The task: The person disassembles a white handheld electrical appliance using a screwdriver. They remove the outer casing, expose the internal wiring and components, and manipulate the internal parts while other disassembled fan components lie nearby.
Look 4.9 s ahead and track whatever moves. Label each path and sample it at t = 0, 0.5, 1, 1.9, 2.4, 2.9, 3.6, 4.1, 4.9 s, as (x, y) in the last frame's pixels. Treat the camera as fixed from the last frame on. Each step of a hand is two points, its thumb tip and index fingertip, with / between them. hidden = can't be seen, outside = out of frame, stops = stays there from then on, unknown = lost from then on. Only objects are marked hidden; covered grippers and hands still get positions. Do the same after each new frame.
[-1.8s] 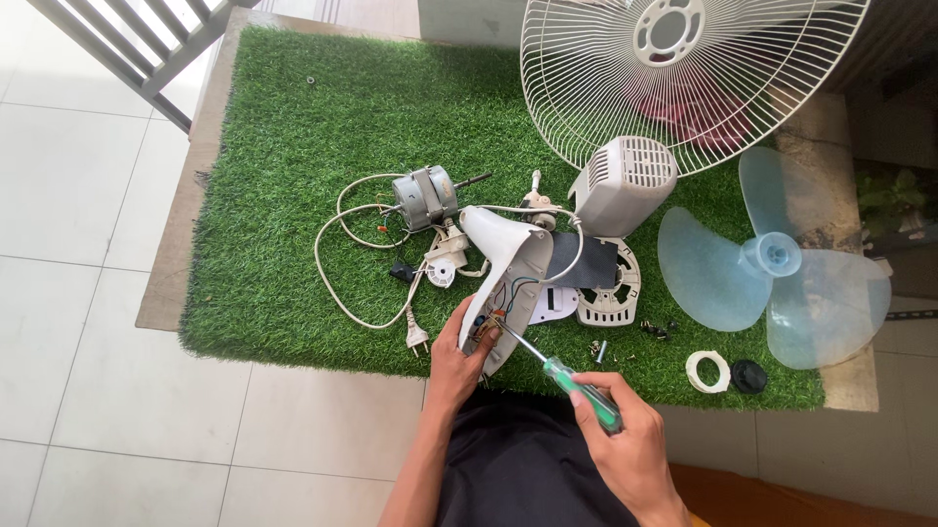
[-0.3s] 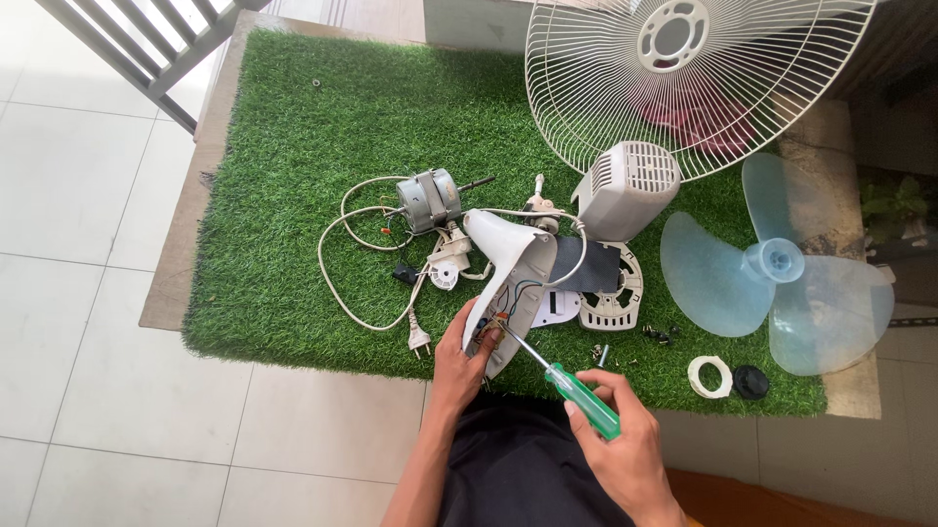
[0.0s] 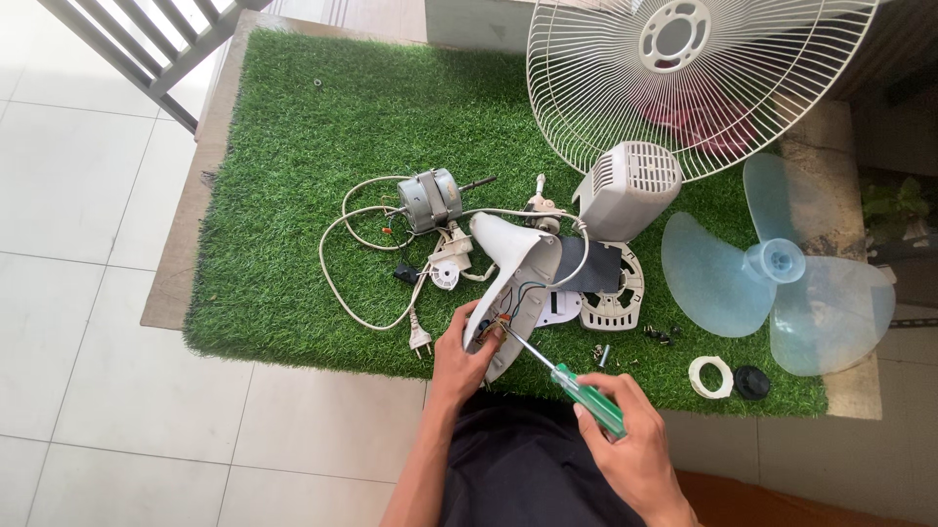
green-handled screwdriver: (564, 378) (568, 379) (568, 379) (566, 386) (562, 392) (569, 391) (577, 390) (590, 419) (555, 400)
right hand: (578, 409)/(581, 383) (579, 404)/(588, 385) (582, 407)/(586, 380) (574, 405)/(569, 383) (562, 418)/(560, 371) (533, 381)/(518, 330) (548, 366)/(526, 324) (568, 392)/(554, 349) (525, 366)/(521, 358)

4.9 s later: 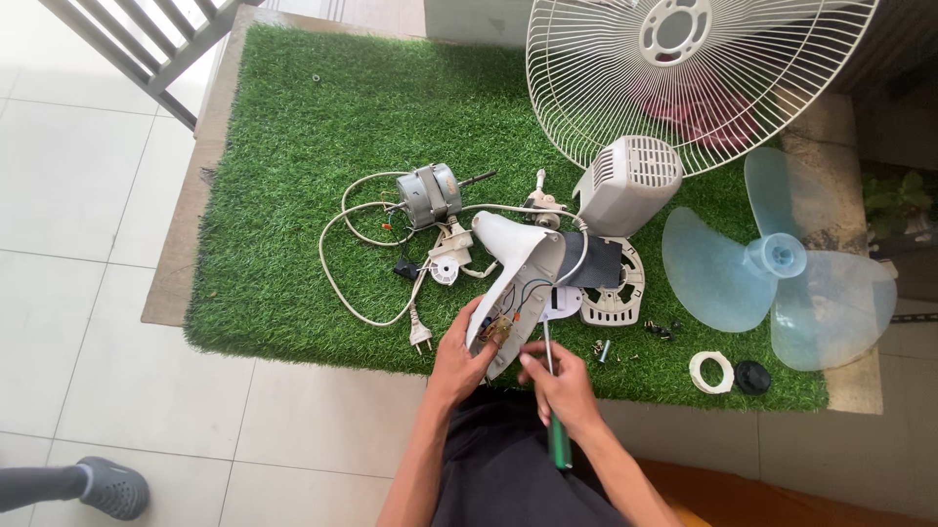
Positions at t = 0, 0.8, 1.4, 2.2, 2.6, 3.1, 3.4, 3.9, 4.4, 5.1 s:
green-handled screwdriver: (555, 395) (527, 375) (533, 375) (528, 379) (558, 384) (583, 391) (603, 381) (592, 380) (568, 379) (554, 381)
white plastic fan stand housing: (516, 277) (523, 276) (531, 280) (535, 279) (532, 279) (520, 284) (522, 287) (529, 290) (522, 288) (517, 286)
yellowish rotary switch with wires: (495, 331) (507, 330) hidden hidden (539, 339) (557, 343) (570, 338) (555, 337) (540, 331) (529, 333)
left hand: (501, 338)/(484, 297) (488, 346)/(487, 299) (501, 331)/(496, 300) (515, 329)/(504, 296) (511, 324)/(502, 293) (480, 327)/(481, 302) (480, 335)/(477, 308) (505, 335)/(496, 304) (476, 307)/(495, 305) (422, 302)/(438, 291)
right hand: (525, 361)/(521, 353) (491, 340)/(505, 342) (502, 342)/(509, 341) (510, 335)/(518, 337) (534, 344)/(542, 339) (568, 350)/(553, 333) (575, 345)/(576, 327) (565, 346)/(562, 328) (542, 341)/(547, 321) (529, 341)/(536, 323)

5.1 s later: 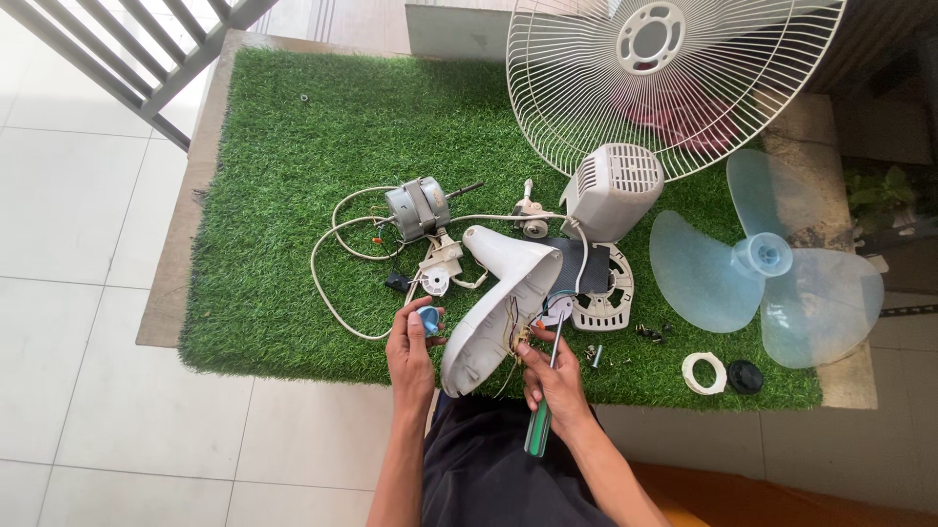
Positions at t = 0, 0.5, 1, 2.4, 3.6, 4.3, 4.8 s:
green-handled screwdriver: (548, 388) (527, 383) (531, 387) (542, 384) stops
white plastic fan stand housing: (509, 294) (482, 283) (502, 291) (511, 295) stops
yellowish rotary switch with wires: (522, 341) (498, 334) (506, 340) stops
round blue knob: (427, 319) (408, 315) (430, 322) (485, 381) (480, 377) (478, 382) (478, 369)
left hand: (414, 314)/(430, 302) (394, 310)/(413, 298) (425, 326)/(433, 312) (505, 365)/(502, 369) (501, 364)/(503, 373) (500, 370)/(503, 378) (502, 356)/(503, 363)
right hand: (522, 349)/(529, 331) (501, 344)/(503, 323) (524, 339)/(502, 338) (515, 356)/(511, 332) (511, 363)/(516, 339) stops

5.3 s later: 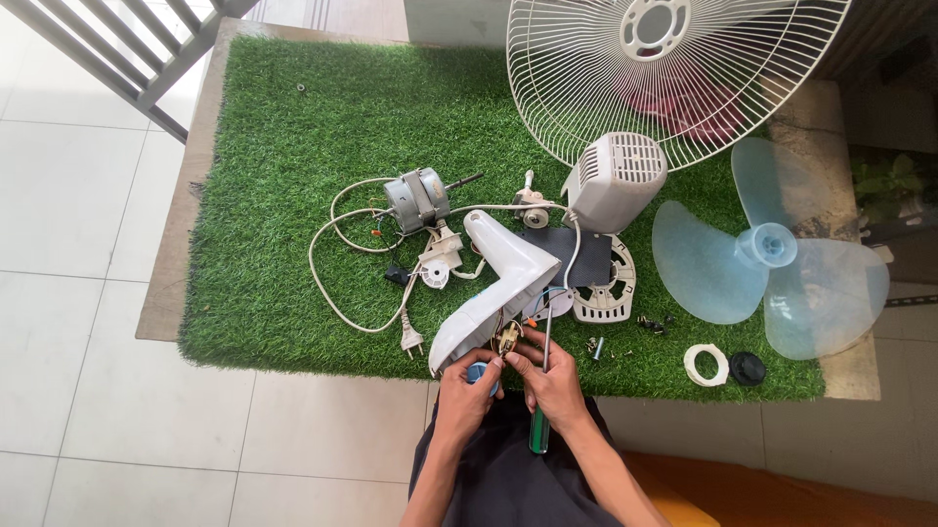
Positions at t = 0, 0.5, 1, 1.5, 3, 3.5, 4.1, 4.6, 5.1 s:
left hand: (500, 359)/(504, 367) (500, 362)/(503, 371) (500, 353)/(503, 361) (501, 364)/(504, 375) (510, 359)/(506, 344) (505, 358)/(503, 351) (505, 353)/(503, 354) (503, 351)/(504, 350) (506, 354)/(505, 343)

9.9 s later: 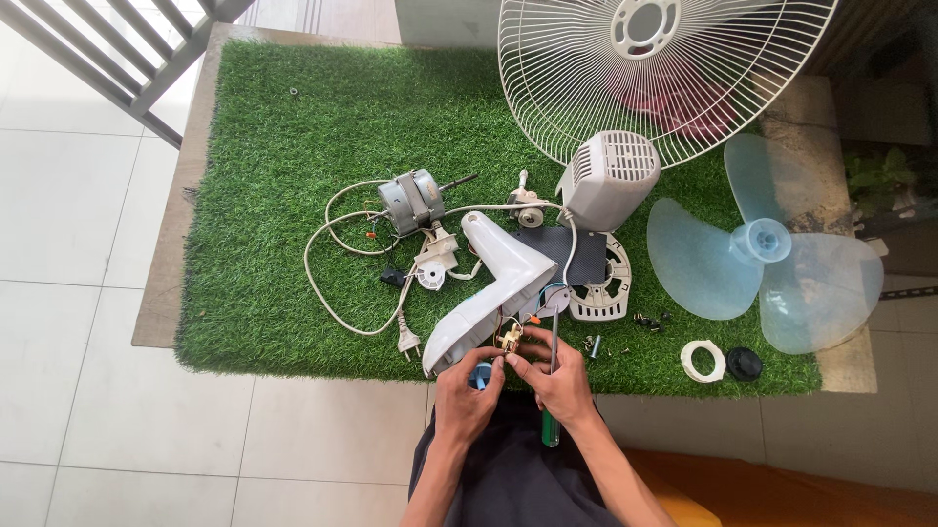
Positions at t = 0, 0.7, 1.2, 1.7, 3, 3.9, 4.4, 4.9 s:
green-handled screwdriver: (553, 375) (554, 376) (553, 376) (555, 379) (558, 381) (638, 428) (687, 411) (675, 402)
round blue knob: (481, 375) (482, 374) (477, 376) (479, 370) (458, 350) (601, 381) (666, 362) (651, 347)
left hand: (501, 361)/(497, 354) (503, 361)/(502, 352) (500, 362)/(499, 349) (501, 356)/(502, 345) (465, 355)/(474, 341) (611, 404)/(621, 349) (606, 392)/(613, 337) (519, 372)/(521, 345)
right hand: (512, 359)/(522, 331) (512, 360)/(522, 333) (516, 354)/(523, 332) (521, 354)/(523, 334) (523, 354)/(527, 347) (604, 392)/(602, 372) (668, 372)/(680, 350) (657, 360)/(661, 344)

